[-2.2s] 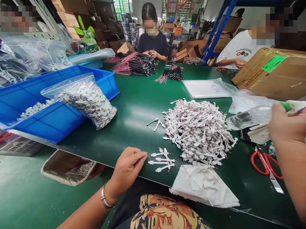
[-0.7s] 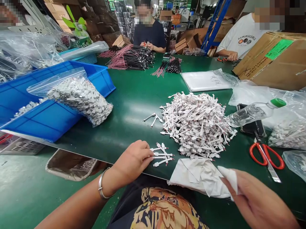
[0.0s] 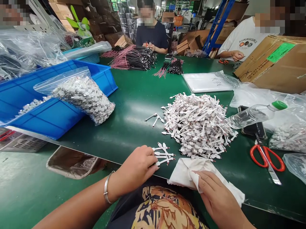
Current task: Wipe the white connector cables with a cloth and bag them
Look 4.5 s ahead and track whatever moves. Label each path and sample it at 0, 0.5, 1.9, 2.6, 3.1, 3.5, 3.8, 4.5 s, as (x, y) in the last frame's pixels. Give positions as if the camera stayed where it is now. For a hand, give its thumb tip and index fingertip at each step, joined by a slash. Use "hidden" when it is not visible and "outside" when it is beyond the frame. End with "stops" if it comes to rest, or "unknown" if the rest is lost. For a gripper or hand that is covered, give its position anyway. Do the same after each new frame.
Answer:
crumpled white wiping cloth: (197, 180) (187, 170) (213, 187) (188, 175) (187, 173) (187, 171) (203, 169) (193, 176)
folded white cloth: (191, 173) (180, 171) (192, 169) stops
small bunch of white connector cables: (164, 155) (164, 155) (163, 149) (159, 149) stops
left hand: (158, 166)/(156, 167) (154, 159)/(154, 160) (155, 148)/(153, 150) (176, 176)/(179, 173) (177, 173)/(176, 174) (177, 173)/(175, 176) (177, 173)/(177, 173) (177, 175)/(179, 173)
right hand: (203, 186)/(191, 177) (193, 173)/(182, 166) (213, 195)/(205, 182) (193, 182)/(182, 179) (194, 182)/(183, 175) (193, 181)/(182, 173) (209, 178)/(199, 171) (197, 183)/(186, 180)

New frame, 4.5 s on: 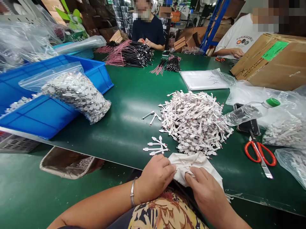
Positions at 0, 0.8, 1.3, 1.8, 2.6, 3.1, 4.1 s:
crumpled white wiping cloth: (190, 173) (193, 175) (208, 185) (204, 177) (196, 173) (206, 176) (207, 177)
left hand: (175, 172)/(176, 170) (151, 156)/(152, 157) (187, 174)/(182, 175) (186, 172)/(182, 174) (186, 174)/(181, 174) (185, 179)/(182, 174) (155, 168)/(158, 170)
right hand: (193, 179)/(183, 176) (195, 180)/(188, 176) (211, 191)/(200, 185) (204, 186)/(194, 181) (206, 184)/(195, 181) (205, 187)/(202, 180) (206, 186)/(203, 178)

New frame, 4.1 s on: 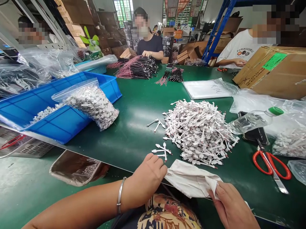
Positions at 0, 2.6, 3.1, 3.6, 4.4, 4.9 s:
crumpled white wiping cloth: (213, 187) hidden hidden (270, 166) stops
small bunch of white connector cables: (162, 151) (121, 128) (118, 127) stops
grey-white connector cable: (152, 123) (152, 123) (152, 123) (154, 122) (187, 168) (184, 175)
left hand: (160, 175)/(162, 177) (118, 131)/(120, 128) (139, 128)/(141, 124) (155, 125)/(154, 127) (183, 169)/(182, 158) (180, 174)/(181, 170)

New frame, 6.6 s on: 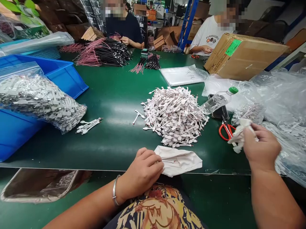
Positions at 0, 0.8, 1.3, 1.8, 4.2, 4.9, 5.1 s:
crumpled white wiping cloth: (240, 134) (168, 164) (172, 160) (176, 157) (239, 95) (216, 86) (247, 71)
clear bottle with green cap: (219, 101) (219, 101) (219, 101) (219, 101) (232, 88) (206, 89) (207, 90)
left hand: (161, 168)/(165, 168) (164, 170)/(165, 166) (164, 170)/(166, 165) (163, 169)/(166, 165) (120, 149)/(118, 143) (120, 150)/(120, 144) (121, 153)/(123, 147)
right hand: (246, 129)/(245, 133) (173, 166)/(165, 162) (182, 168)/(172, 164) (186, 166)/(177, 161) (255, 77)/(250, 81) (216, 77)/(218, 79) (241, 84)/(239, 83)

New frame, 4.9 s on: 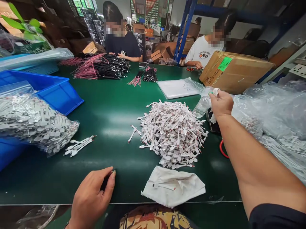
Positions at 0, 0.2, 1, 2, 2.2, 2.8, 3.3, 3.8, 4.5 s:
crumpled white wiping cloth: (215, 102) (249, 91) (180, 186) (175, 189) (173, 189) (179, 189) (190, 183) (212, 171) (217, 185)
left hand: (114, 175)/(115, 169) (115, 180)/(118, 173) (160, 200)/(163, 194) (160, 198)/(164, 193) (160, 199)/(164, 192) (159, 200)/(165, 193) (152, 200)/(156, 196) (156, 191)/(159, 186) (157, 189)/(154, 197)
right hand: (213, 93)/(216, 94) (241, 104)/(239, 103) (182, 196)/(173, 192) (180, 200)/(171, 195) (180, 199)/(170, 195) (181, 198)/(171, 194) (195, 194)/(183, 187) (195, 189)/(192, 180) (178, 192)/(173, 188)

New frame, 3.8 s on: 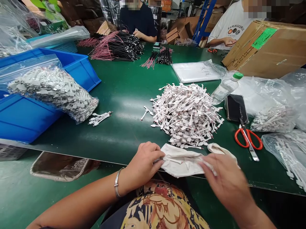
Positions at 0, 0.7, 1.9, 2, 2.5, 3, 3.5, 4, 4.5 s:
crumpled white wiping cloth: (221, 153) (224, 165) stops
pair of white connector cables: (146, 113) (146, 113) (143, 113) (145, 112) (149, 123) (156, 142) (167, 158) (168, 161) (165, 165)
left hand: (163, 161)/(166, 158) (165, 158)/(162, 164) (141, 116)/(142, 117) (142, 114)/(142, 115) (145, 116)/(147, 119) (156, 138)/(157, 133) (167, 157)/(165, 158) (166, 161)/(163, 165) (163, 157)/(163, 174)
right hand: (201, 165)/(199, 157) (184, 164)/(180, 161) (173, 167)/(169, 166) (174, 167)/(170, 166) (175, 167)/(171, 166) (175, 165)/(172, 152) (176, 163)/(172, 165) (175, 164)/(174, 168) (173, 164)/(174, 173)

